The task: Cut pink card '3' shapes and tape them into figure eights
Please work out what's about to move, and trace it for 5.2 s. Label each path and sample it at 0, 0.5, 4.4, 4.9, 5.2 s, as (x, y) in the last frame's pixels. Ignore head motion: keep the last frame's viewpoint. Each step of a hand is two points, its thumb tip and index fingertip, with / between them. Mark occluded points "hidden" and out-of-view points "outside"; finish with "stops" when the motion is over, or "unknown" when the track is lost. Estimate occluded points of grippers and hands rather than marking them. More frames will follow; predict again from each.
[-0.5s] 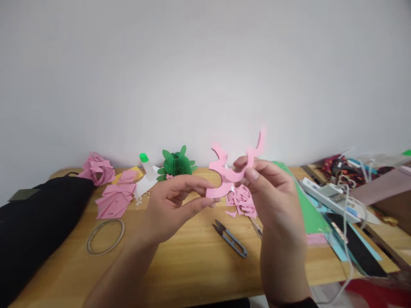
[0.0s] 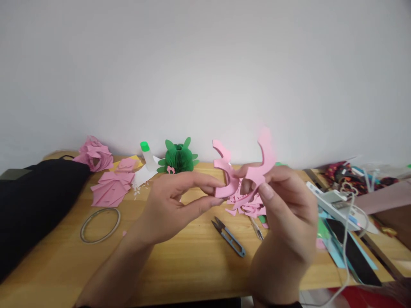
folded pink card '3' shape: (241, 174) (244, 176) (238, 174) (235, 174) (233, 174)
left hand: (219, 197)/(224, 187) (222, 203)/(232, 194) (223, 201)/(229, 200) (227, 205)/(228, 197) (226, 203)/(231, 197)
right hand: (261, 188)/(258, 189) (250, 187)/(252, 192) unknown

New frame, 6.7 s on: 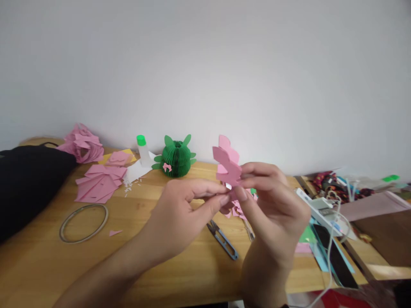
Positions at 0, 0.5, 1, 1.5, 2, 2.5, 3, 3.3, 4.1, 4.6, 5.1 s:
folded pink card '3' shape: (229, 168) (236, 166) (233, 171) (233, 181) (231, 182) (229, 182) (227, 181) (228, 181) (226, 180) (232, 184) (238, 194)
left hand: (229, 194)/(241, 204) (231, 198)/(240, 196) (227, 197)/(236, 202) (227, 190)/(229, 176) (225, 189)/(230, 179) (223, 188)/(228, 182) (221, 186)/(226, 178) (218, 187)/(226, 182) (212, 184)/(226, 177) (219, 190)/(235, 189) (228, 197)/(242, 199)
right hand: (237, 188)/(239, 186) (240, 181)/(244, 183) (237, 183)/(241, 182) (236, 187)/(243, 188) (234, 186)/(241, 187) (232, 186)/(237, 188) (232, 186)/(235, 188) (232, 187)/(235, 189) (230, 190)/(235, 189) (237, 190)/(245, 180) (241, 187)/(247, 186)

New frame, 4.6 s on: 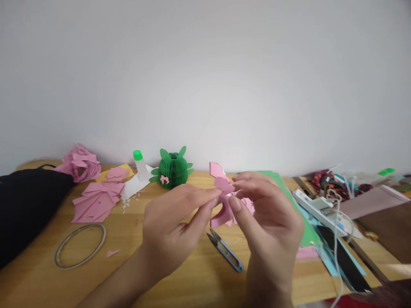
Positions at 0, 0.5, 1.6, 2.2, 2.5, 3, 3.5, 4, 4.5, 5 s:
folded pink card '3' shape: (223, 192) (229, 203) (221, 213) (215, 228) (215, 229) (213, 231) (211, 225) (210, 220) (212, 211) (213, 214)
left hand: (212, 199)/(226, 198) (221, 206)/(233, 207) (219, 203)/(220, 178) (220, 211)/(226, 195) (221, 215)/(229, 195) (219, 215)/(229, 196) (208, 203)/(222, 196) (205, 199)/(219, 197) (205, 197)/(214, 193) (205, 193)/(217, 185)
right hand: (229, 198)/(234, 188) (233, 195)/(237, 194) (224, 201)/(229, 203) (220, 210)/(224, 211) (219, 211)/(225, 213) (216, 207)/(222, 210) (217, 210)/(222, 210) (215, 209)/(219, 210) (210, 209)/(213, 199) (209, 203)/(210, 205)

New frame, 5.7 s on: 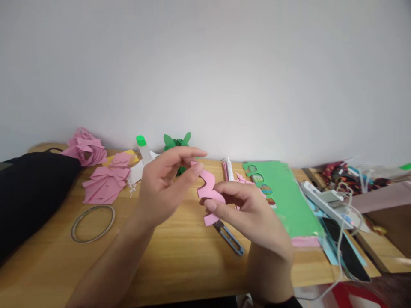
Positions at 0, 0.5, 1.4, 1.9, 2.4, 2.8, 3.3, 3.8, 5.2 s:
folded pink card '3' shape: (209, 192) (203, 177) (205, 187) (213, 181) (217, 182) (211, 181) (197, 195) (195, 235) (192, 232)
left hand: (201, 164)/(206, 156) (201, 156)/(199, 167) (214, 167)/(205, 184) (226, 188)/(222, 173) (217, 188)/(221, 172) (203, 178)/(211, 175) (194, 191)/(197, 188) (195, 235)/(193, 225) (154, 232)/(160, 229)
right hand: (202, 205)/(200, 206) (200, 188)/(196, 202) (213, 196)/(202, 213) (208, 210)/(212, 205) (214, 213)/(214, 207) (222, 205)/(216, 201) (209, 205)/(209, 214) (201, 231)/(201, 233) (198, 235)/(195, 223)

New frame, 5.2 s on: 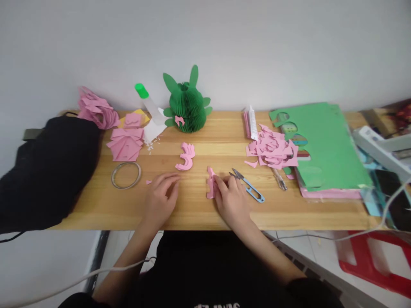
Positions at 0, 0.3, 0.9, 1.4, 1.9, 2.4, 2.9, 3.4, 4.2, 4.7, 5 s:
thin roll of white tape: (127, 175) (126, 174) (172, 202) (230, 283) outside (229, 281) (228, 272) (226, 258) (229, 245) (218, 232) (217, 240)
left hand: (175, 182)/(180, 180) (136, 179)/(138, 178) (174, 224)/(166, 222) (214, 293)/(218, 297) outside (226, 296)/(234, 276) (225, 282)/(239, 280) (219, 270)/(233, 266) (224, 254)/(231, 231) (220, 238)/(217, 211) (220, 245)/(213, 200)
right hand: (217, 186)/(214, 176) (222, 186)/(216, 177) (250, 197)/(246, 188) (218, 304)/outside outside (222, 300)/(215, 307) (220, 291)/(209, 300) (219, 274)/(214, 280) (222, 258)/(217, 259) (241, 199)/(240, 193) (250, 192)/(245, 183)

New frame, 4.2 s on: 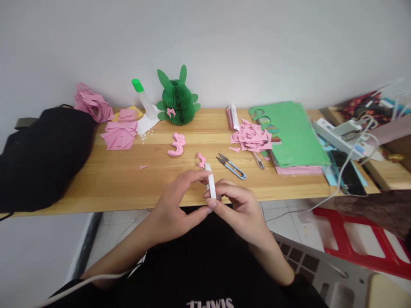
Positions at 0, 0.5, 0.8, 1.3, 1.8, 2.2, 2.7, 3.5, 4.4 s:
thin roll of white tape: (211, 182) (203, 175) (200, 172) (198, 174) (207, 187) (207, 191) (205, 191) (120, 166) (113, 167)
blue-handled thread snips: (232, 167) (232, 167) (229, 165) (250, 165) (238, 172) (237, 173) (235, 173) (237, 168) (219, 161)
left hand: (209, 202)/(213, 174) (206, 190)/(202, 164) (205, 185)/(199, 154) (208, 194)/(204, 155) (218, 207)/(219, 166) (218, 211)/(221, 167) (218, 209)/(221, 167) (129, 174)/(130, 153) (193, 180)/(202, 168)
right hand: (207, 200)/(203, 202) (225, 171)/(225, 169) (235, 172)/(230, 166) (252, 159)/(248, 175) (235, 167)/(255, 189) (234, 168)/(269, 193) (232, 169)/(267, 193) (233, 164)/(243, 181) (199, 171)/(204, 176)

